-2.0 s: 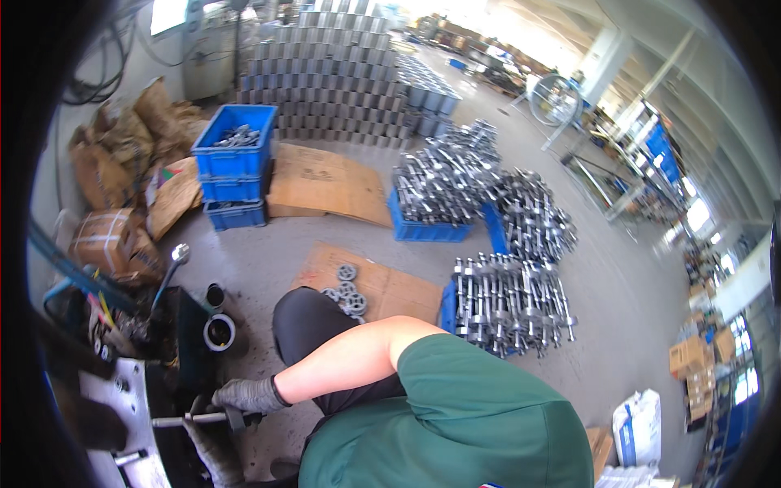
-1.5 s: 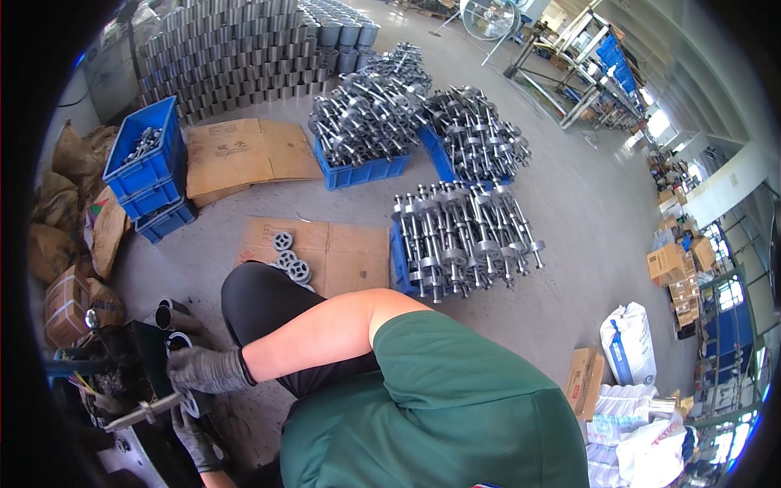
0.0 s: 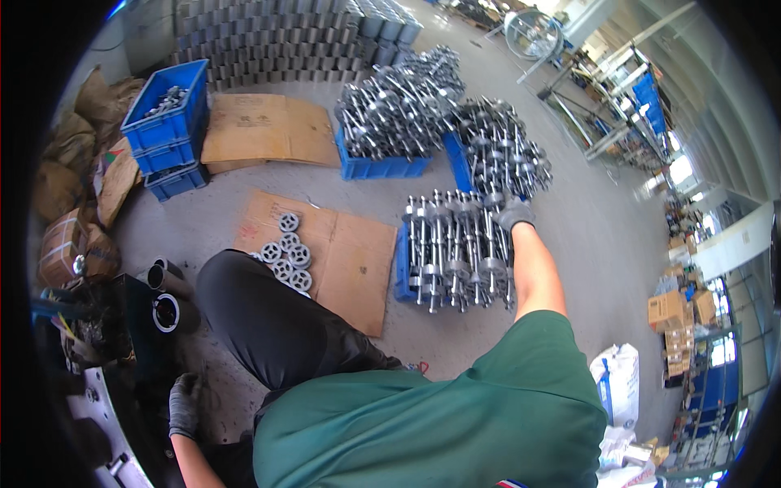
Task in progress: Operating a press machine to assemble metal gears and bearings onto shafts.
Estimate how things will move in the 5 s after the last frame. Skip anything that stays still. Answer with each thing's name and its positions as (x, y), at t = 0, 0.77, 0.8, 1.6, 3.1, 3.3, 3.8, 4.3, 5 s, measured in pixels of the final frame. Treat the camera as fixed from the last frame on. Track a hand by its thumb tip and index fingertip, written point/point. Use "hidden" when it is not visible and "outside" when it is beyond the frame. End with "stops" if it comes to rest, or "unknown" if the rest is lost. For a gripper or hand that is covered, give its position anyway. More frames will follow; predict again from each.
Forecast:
stepped steel shaft: hidden hidden hidden hidden hidden outside hidden (97, 403) (107, 422)
left hand: (198, 384)/(195, 379) (149, 374)/(140, 367) (139, 380)/(131, 372) outside outside outside unknown
right hand: (494, 217)/(508, 189) (199, 242)/(194, 225) (177, 261)/(171, 243) (170, 259)/(162, 264) (181, 270)/(184, 269) (173, 295)/(173, 294) (143, 405)/(126, 407) (137, 402)/(136, 400) (108, 381)/(93, 374)

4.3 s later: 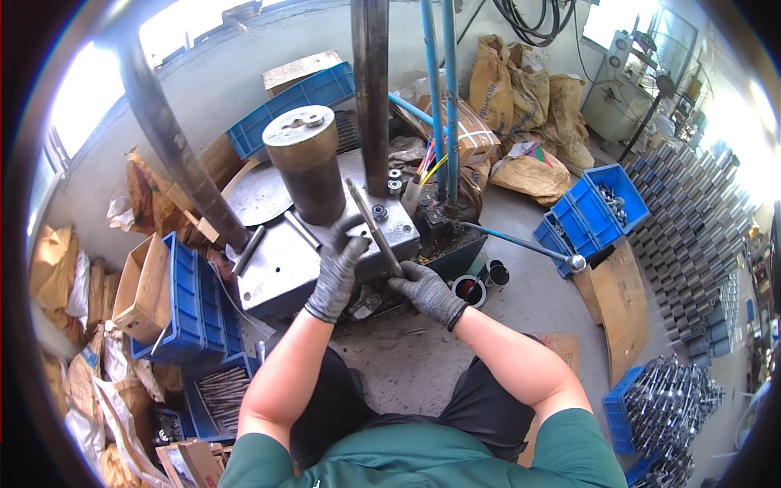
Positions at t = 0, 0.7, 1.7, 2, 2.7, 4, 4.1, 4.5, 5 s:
stepped steel shaft: (373, 228) (351, 237) (409, 252) (411, 258) (423, 267) (558, 416) (557, 414) (526, 417) (511, 408)
small ball bearing: (379, 211) hidden (434, 215) (434, 223) (421, 268) hidden hidden hidden hidden
left hand: (364, 235)/(363, 216) (346, 233)/(358, 232) (403, 273)/(402, 264) (407, 279)/(402, 267) (414, 280)/(409, 266) (394, 323)/(396, 318) (391, 325)/(392, 320) (390, 325)/(390, 319) (379, 327)/(381, 322)
right hand: (390, 284)/(389, 279) (386, 232)/(386, 209) (442, 215)/(444, 204) (439, 225)/(440, 213) (416, 253)/(411, 256) (573, 417)/(567, 419) (573, 414)/(567, 417) (539, 407)/(533, 414) (510, 400)/(512, 402)

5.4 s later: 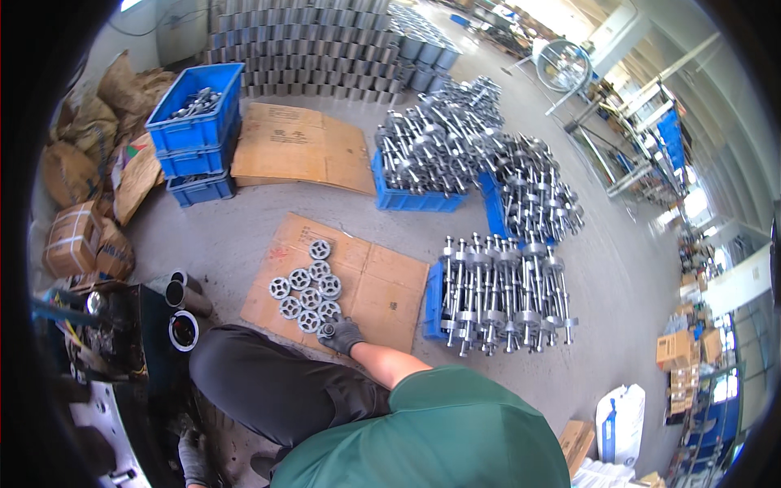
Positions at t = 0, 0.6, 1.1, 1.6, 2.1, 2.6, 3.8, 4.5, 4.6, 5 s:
stepped steel shaft: (334, 327) (321, 306) (287, 294) (253, 281) (152, 429) (156, 438) hidden hidden hidden hidden
spoked metal gear: (327, 335) hidden hidden hidden (158, 479) (161, 477) hidden hidden hidden hidden
blue lever with metal ball knob: (96, 317) (96, 317) (96, 317) (96, 317) (96, 317) (112, 308) (104, 323) (104, 323) (106, 323) (114, 325)
left hand: (204, 439)/(200, 433) (202, 429)/(199, 423) (230, 437)/(224, 433) (231, 409)/(224, 404) (163, 413)/(161, 412) (162, 423)/(164, 421) unknown
right hand: (322, 340)/(327, 323) (316, 312)/(319, 301) (317, 328)/(322, 319) (277, 288)/(277, 275) (149, 405)/(134, 389) (117, 306)/(112, 286) (102, 320)/(99, 307) (104, 322)/(98, 306) (112, 328)/(108, 311) (135, 338)/(128, 326)

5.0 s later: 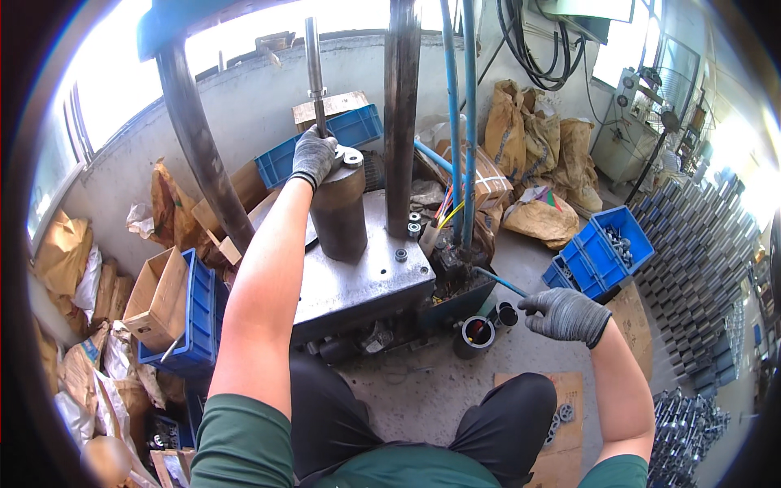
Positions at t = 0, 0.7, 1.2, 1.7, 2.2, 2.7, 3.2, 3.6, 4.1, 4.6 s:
steel sleeve tube: (312, 55) (319, 52) (320, 50) (319, 53) (318, 60) (321, 66) (322, 62) (320, 63) (323, 64) (324, 70)
blue lever with metal ball knob: (515, 289) (518, 308) (517, 308) (517, 307) (518, 294) (524, 254) (527, 250) (517, 266) (513, 296) (516, 306)
left hand: (331, 137)/(329, 136) (330, 124)/(333, 124) (330, 122)/(333, 125) (330, 122)/(334, 125) (323, 120)/(331, 126) stops
right hand: (531, 322)/(524, 306) (532, 353)/(535, 349) (528, 348)/(537, 347) (530, 345)/(539, 343) (545, 303)/(544, 297) (571, 192)/(570, 184) (573, 190)/(573, 180) (558, 238)/(549, 212) (538, 329)/(533, 322) (534, 354)/(539, 351)

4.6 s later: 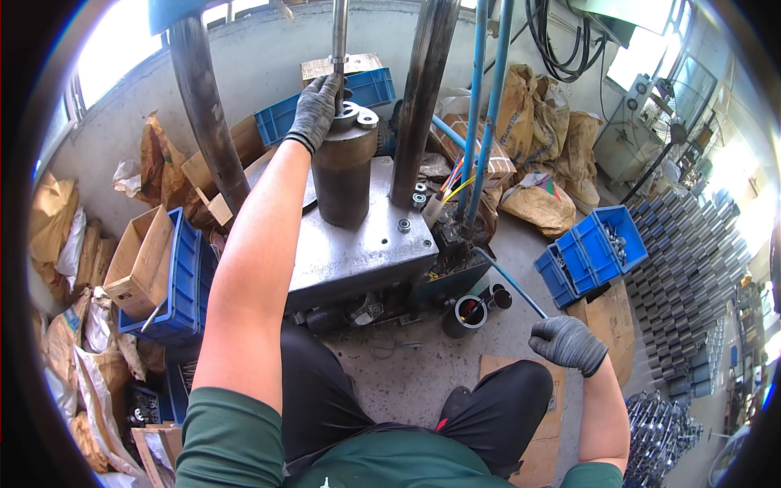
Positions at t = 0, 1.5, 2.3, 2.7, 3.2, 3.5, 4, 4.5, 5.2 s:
stepped steel shaft: (338, 79) (337, 95) (334, 102) (333, 94) (333, 93) (336, 96) (339, 94) hidden hidden
small ball bearing: (404, 224) (404, 224) (404, 224) (404, 224) (404, 224) (404, 224) (404, 224) (404, 224) (376, 136)
blue lever with metal ball knob: (521, 290) (522, 283) (541, 230) (536, 217) (536, 216) (537, 218) (541, 258) (538, 271) (538, 271)
left hand: (337, 73)/(345, 82) (341, 78)/(347, 90) (339, 76)/(340, 84) (324, 71)/(334, 78) (325, 70)/(332, 77) (343, 76)/(340, 80) (337, 71)/(334, 75) (353, 68)/(351, 79) (346, 71)/(341, 82)
right hand: (535, 341)/(538, 338) (543, 325)/(535, 316) (578, 175)/(581, 178) (570, 152)/(575, 157) (571, 156)/(575, 159) (572, 158)/(576, 161) (582, 244)/(586, 244) (431, 251)/(433, 234) (383, 147)/(381, 139)

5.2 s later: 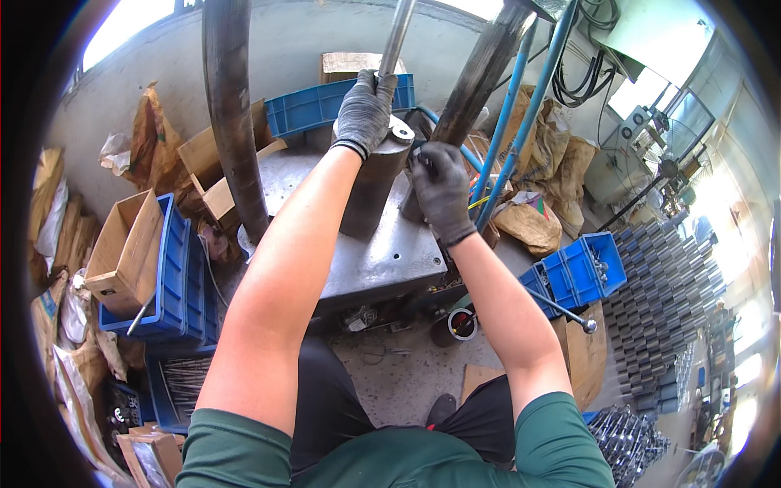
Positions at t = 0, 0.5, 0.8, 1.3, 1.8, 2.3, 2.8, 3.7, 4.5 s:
steel sleeve tube: (397, 34) (375, 31) (288, 38) (323, 11) (346, 3) outside outside outside outside
stepped steel shaft: hidden (374, 100) (367, 84) (380, 80) (389, 85) (389, 83) (393, 81) (398, 83) (404, 89)
small ball bearing: (417, 154) (397, 125) (399, 127) (402, 131) stops
spoked metal gear: (388, 121) (387, 118) (386, 98) (396, 96) (403, 96) (397, 94) (398, 93) (403, 90) (411, 94)
blue lever with metal ball knob: (547, 300) (547, 300) (547, 300) (547, 300) (519, 279) (550, 271) (537, 245) (541, 279) (533, 290)
left hand: (392, 76)/(380, 85) (388, 77)/(380, 82) (338, 58)/(346, 67) (358, 41)/(363, 56) (382, 39)/(376, 57) (386, 37)/(371, 54) (400, 31)/(384, 47) (413, 25)/(408, 49) (425, 28)/(417, 50)
right hand: (418, 164)/(419, 155) (397, 134)/(402, 125) (392, 135)/(406, 116) (391, 132)/(401, 122) (525, 285)/(530, 278) (576, 244)/(586, 231) (571, 192)/(574, 190) (577, 268)/(582, 251) (565, 307)/(560, 295)

